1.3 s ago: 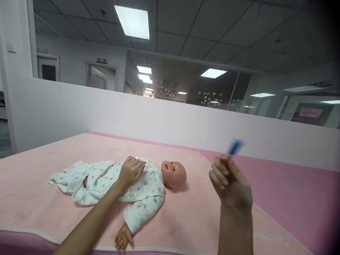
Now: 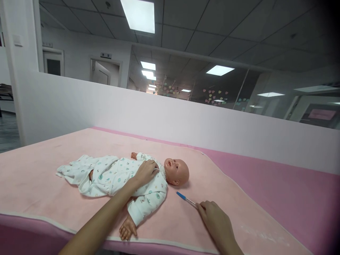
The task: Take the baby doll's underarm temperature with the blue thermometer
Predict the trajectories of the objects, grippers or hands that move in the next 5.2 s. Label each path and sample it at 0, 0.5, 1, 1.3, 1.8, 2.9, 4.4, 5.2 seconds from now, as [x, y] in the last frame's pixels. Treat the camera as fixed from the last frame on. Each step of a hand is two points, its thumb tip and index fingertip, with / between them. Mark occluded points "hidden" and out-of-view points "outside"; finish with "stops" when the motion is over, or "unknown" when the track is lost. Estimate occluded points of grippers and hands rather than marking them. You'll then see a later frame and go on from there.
left hand: [158, 169]/[158, 171] [156, 166]/[158, 167] [155, 167]/[157, 169] [155, 171]/[159, 167] [156, 168]/[160, 166] [143, 170]/[144, 170] [143, 167]/[145, 169] [140, 171]/[142, 174]
right hand: [200, 203]/[200, 212] [163, 164]/[159, 163] [158, 172]/[154, 165] [159, 171]/[156, 165] [159, 170]/[156, 166] [161, 172]/[157, 168] stops

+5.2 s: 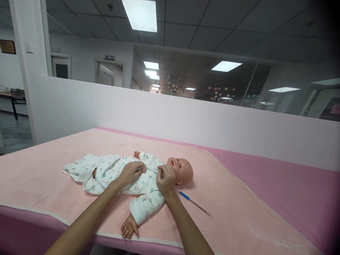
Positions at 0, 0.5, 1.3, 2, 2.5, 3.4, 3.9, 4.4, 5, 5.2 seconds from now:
left hand: [143, 169]/[144, 173] [145, 169]/[146, 170] [146, 170]/[145, 172] [144, 167]/[145, 168] [136, 165]/[135, 172] [133, 176]/[134, 175] [133, 172]/[134, 173] stops

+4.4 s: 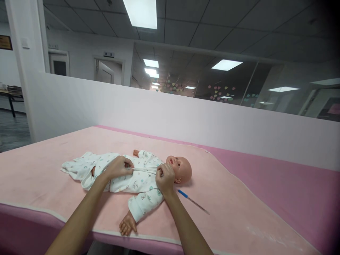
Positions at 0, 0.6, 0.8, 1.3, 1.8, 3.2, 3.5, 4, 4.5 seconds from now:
left hand: [131, 170]/[133, 171] [131, 169]/[133, 170] [131, 169]/[133, 169] [133, 169]/[134, 168] [157, 167]/[157, 164] [149, 152]/[150, 151] [150, 157]/[151, 154] [149, 162]/[149, 154] [152, 165]/[152, 156]
right hand: [162, 171]/[158, 173] [162, 171]/[158, 173] [162, 171]/[158, 173] [162, 171]/[158, 173] [174, 181]/[170, 178] [158, 163]/[154, 166] [158, 164]/[154, 166] [158, 164]/[154, 165] [178, 156]/[175, 153]

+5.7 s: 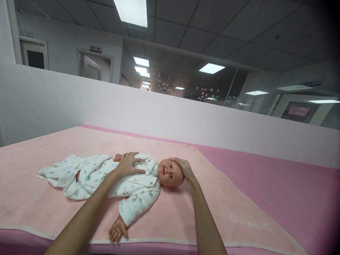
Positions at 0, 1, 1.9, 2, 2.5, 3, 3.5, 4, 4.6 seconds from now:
left hand: [145, 173]/[145, 161] [145, 172]/[145, 161] [145, 172]/[143, 166] [144, 173]/[142, 167] [142, 176]/[143, 167] [142, 158]/[142, 162] [142, 159]/[142, 162] [142, 161]/[143, 164] [144, 161]/[141, 166]
right hand: [174, 158]/[170, 160] [174, 158]/[170, 157] [174, 159]/[170, 157] [174, 158]/[170, 155] [181, 163]/[175, 164] [154, 174]/[151, 175] [156, 170]/[152, 170] [147, 164]/[148, 165] [159, 159]/[157, 161]

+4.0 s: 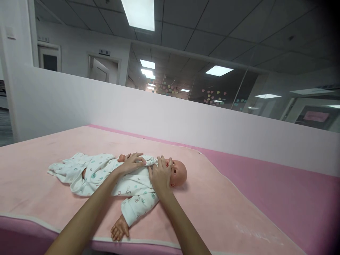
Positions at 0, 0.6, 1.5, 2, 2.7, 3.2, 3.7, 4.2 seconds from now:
blue-capped thermometer: hidden hidden [155, 165] [149, 162] [155, 162] [188, 202] stops
left hand: [145, 162]/[146, 165] [147, 163]/[144, 167] [140, 159]/[140, 166] [131, 155]/[135, 158] [140, 158]/[141, 161] [156, 186]/[159, 172] [152, 168]/[156, 164] [152, 167]/[157, 165]
right hand: [150, 165]/[152, 167] [162, 161]/[160, 163] [170, 164]/[167, 163] [161, 168]/[160, 165] [171, 164]/[169, 161] [200, 215]/[198, 215] [159, 182]/[153, 180] [156, 176]/[151, 175]

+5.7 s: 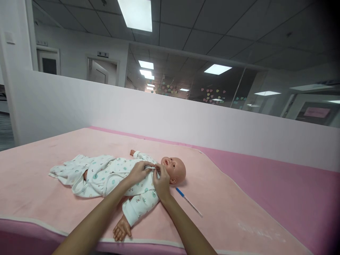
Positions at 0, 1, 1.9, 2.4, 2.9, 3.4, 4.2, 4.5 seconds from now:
left hand: [150, 169]/[156, 165] [151, 165]/[153, 168] [147, 160]/[151, 158] [142, 171]/[145, 167] [139, 170]/[144, 170] stops
right hand: [157, 170]/[155, 166] [157, 169]/[152, 168] [154, 171]/[151, 170] [153, 170]/[152, 171] [147, 168]/[146, 170] [150, 170]/[149, 172] stops

